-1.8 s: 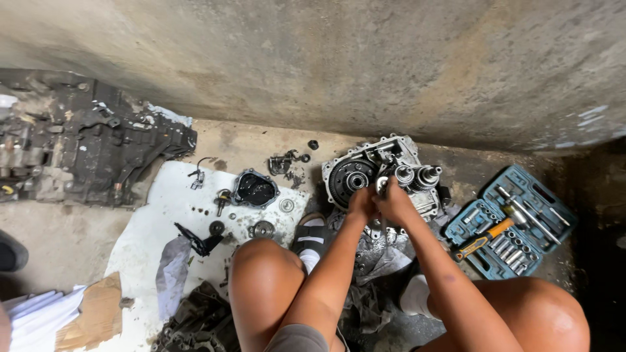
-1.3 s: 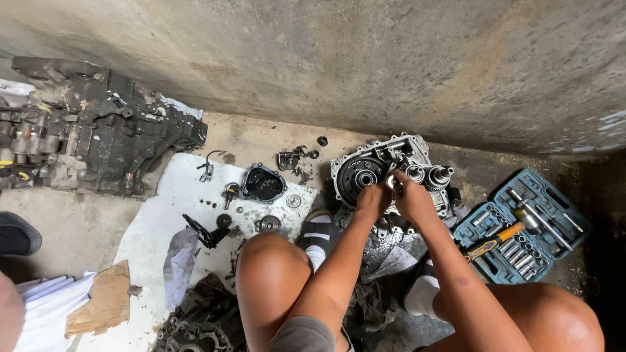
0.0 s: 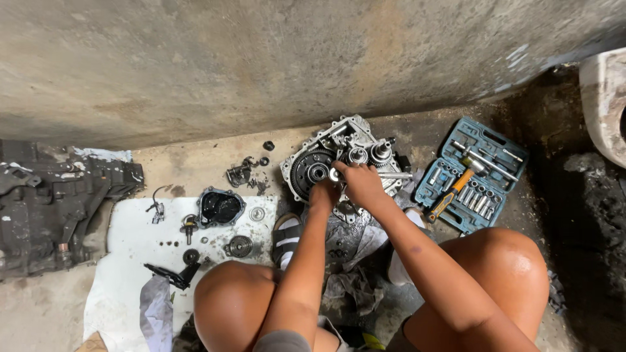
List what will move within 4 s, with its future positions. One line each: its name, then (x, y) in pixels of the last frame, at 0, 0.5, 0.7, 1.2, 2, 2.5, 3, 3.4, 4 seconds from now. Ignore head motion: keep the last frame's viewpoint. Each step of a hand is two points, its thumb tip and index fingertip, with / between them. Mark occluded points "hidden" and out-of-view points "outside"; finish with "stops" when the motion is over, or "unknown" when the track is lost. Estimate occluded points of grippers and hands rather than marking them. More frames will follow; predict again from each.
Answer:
right hand: (354, 186)/(335, 165) (346, 184)/(343, 168) (329, 187)/(337, 183) (339, 187)/(342, 170) (328, 191)/(337, 179) (342, 189)/(341, 168) (352, 183)/(342, 167) (345, 194)/(343, 173) (340, 197)/(341, 172)

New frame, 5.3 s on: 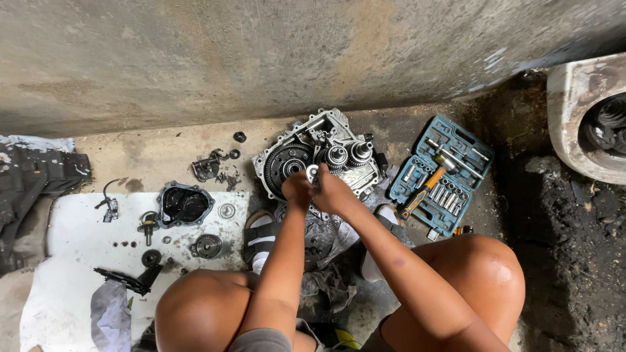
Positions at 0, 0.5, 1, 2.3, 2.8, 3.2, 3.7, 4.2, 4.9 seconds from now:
right hand: (314, 193)/(320, 172) (310, 185)/(319, 174) (328, 184)/(317, 165) (326, 182)/(320, 166) (330, 191)/(322, 164) (310, 190)/(317, 177) (321, 183)/(315, 168) (329, 183)/(318, 163) (328, 187)/(315, 159)

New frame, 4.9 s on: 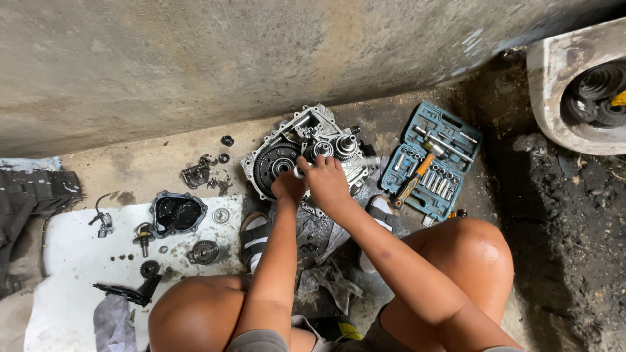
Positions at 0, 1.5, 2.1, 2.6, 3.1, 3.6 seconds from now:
right hand: (317, 183)/(302, 156) (318, 178)/(302, 159) (308, 196)/(307, 162) (296, 187)/(306, 177) (310, 179)/(299, 158) (310, 181)/(297, 153)

